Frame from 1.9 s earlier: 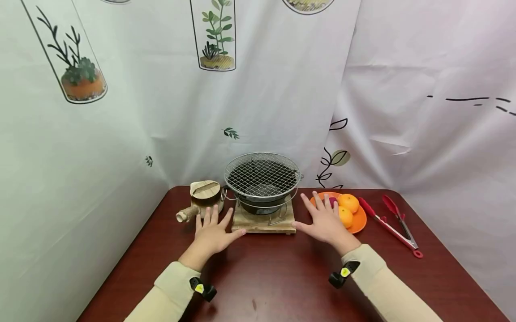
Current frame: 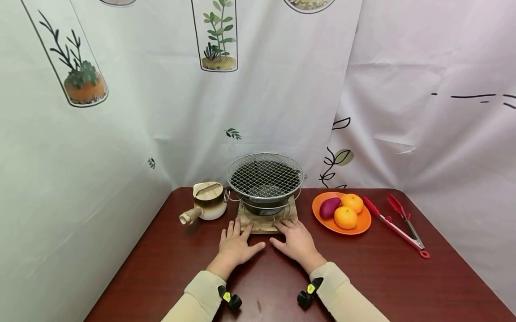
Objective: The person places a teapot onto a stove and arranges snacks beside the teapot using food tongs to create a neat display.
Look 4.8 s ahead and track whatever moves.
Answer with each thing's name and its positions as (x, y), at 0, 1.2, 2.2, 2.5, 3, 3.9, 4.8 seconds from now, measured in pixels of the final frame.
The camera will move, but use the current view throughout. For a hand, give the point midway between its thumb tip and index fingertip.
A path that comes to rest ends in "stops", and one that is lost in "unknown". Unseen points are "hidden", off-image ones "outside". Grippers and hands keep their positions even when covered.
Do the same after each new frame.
brown and cream ceramic teapot: (210, 200) (210, 200) (210, 200) (210, 200) (210, 200) (211, 198) (205, 178)
left hand: (254, 235) (211, 208) (188, 209) (187, 209) (192, 214) (191, 211) (184, 188)

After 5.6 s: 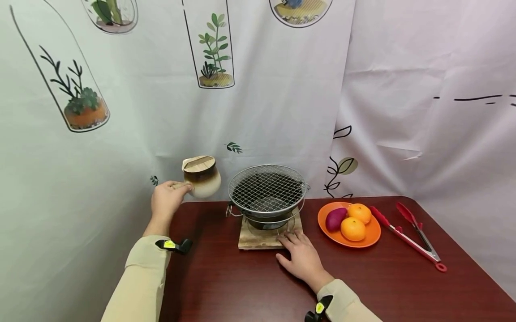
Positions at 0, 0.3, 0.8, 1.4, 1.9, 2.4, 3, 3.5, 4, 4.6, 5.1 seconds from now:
brown and cream ceramic teapot: (202, 177) (203, 173) (209, 162) (219, 150) (226, 144) (239, 144) (249, 147) (255, 152) (256, 158) (257, 161) (258, 163)
left hand: (180, 186) (181, 182) (190, 171) (198, 157) (205, 151) (219, 149) (230, 153) (236, 158) (237, 164) (238, 167) (239, 170)

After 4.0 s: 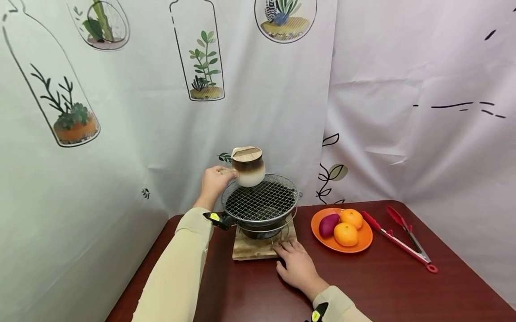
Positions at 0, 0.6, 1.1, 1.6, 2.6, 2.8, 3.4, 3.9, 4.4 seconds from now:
left hand: (229, 173) (231, 176) (231, 179) (227, 172) (214, 169) (208, 168) (202, 181) (218, 204) (227, 226)

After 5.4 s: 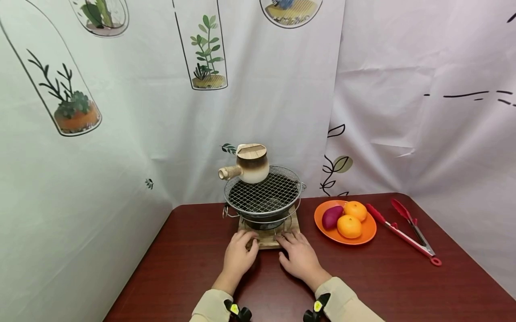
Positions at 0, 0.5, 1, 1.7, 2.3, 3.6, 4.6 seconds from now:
red and steel food tongs: (407, 233) (407, 233) (407, 233) (407, 233) (407, 233) (407, 233) (400, 225)
right hand: (274, 249) (274, 248) (275, 248) (294, 238) (315, 227) (384, 215) (406, 232)

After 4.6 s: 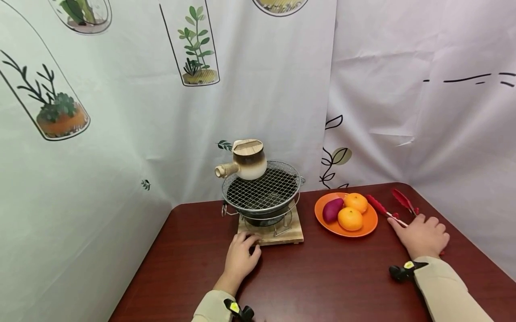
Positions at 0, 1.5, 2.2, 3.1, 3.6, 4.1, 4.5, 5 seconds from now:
red and steel food tongs: (402, 218) (415, 213) (409, 207) (395, 211) (392, 210) (391, 212) (391, 212) (394, 210)
right hand: (408, 223) (420, 226) (418, 211) (401, 214) stops

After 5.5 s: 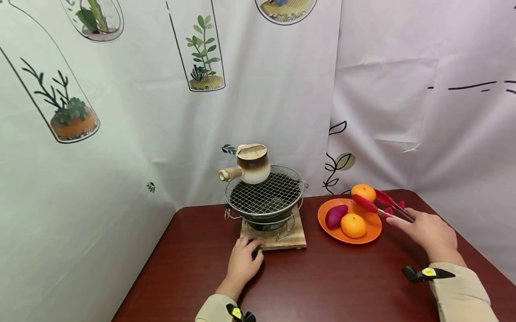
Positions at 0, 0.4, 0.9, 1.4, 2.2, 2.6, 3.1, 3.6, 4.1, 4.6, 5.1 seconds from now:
red and steel food tongs: (393, 211) (389, 206) (384, 200) (375, 189) (364, 181) (354, 178) (343, 174) (334, 175) (322, 176) (315, 178) (311, 179)
orange mandarin: (364, 194) (359, 189) (353, 184) (345, 175) (333, 167) (323, 164) (313, 162) (304, 163) (293, 165) (287, 169) (284, 170)
right hand: (399, 217) (395, 210) (389, 203) (380, 193) (367, 183) (356, 179) (345, 175) (336, 175) (323, 176) (314, 179) (312, 179)

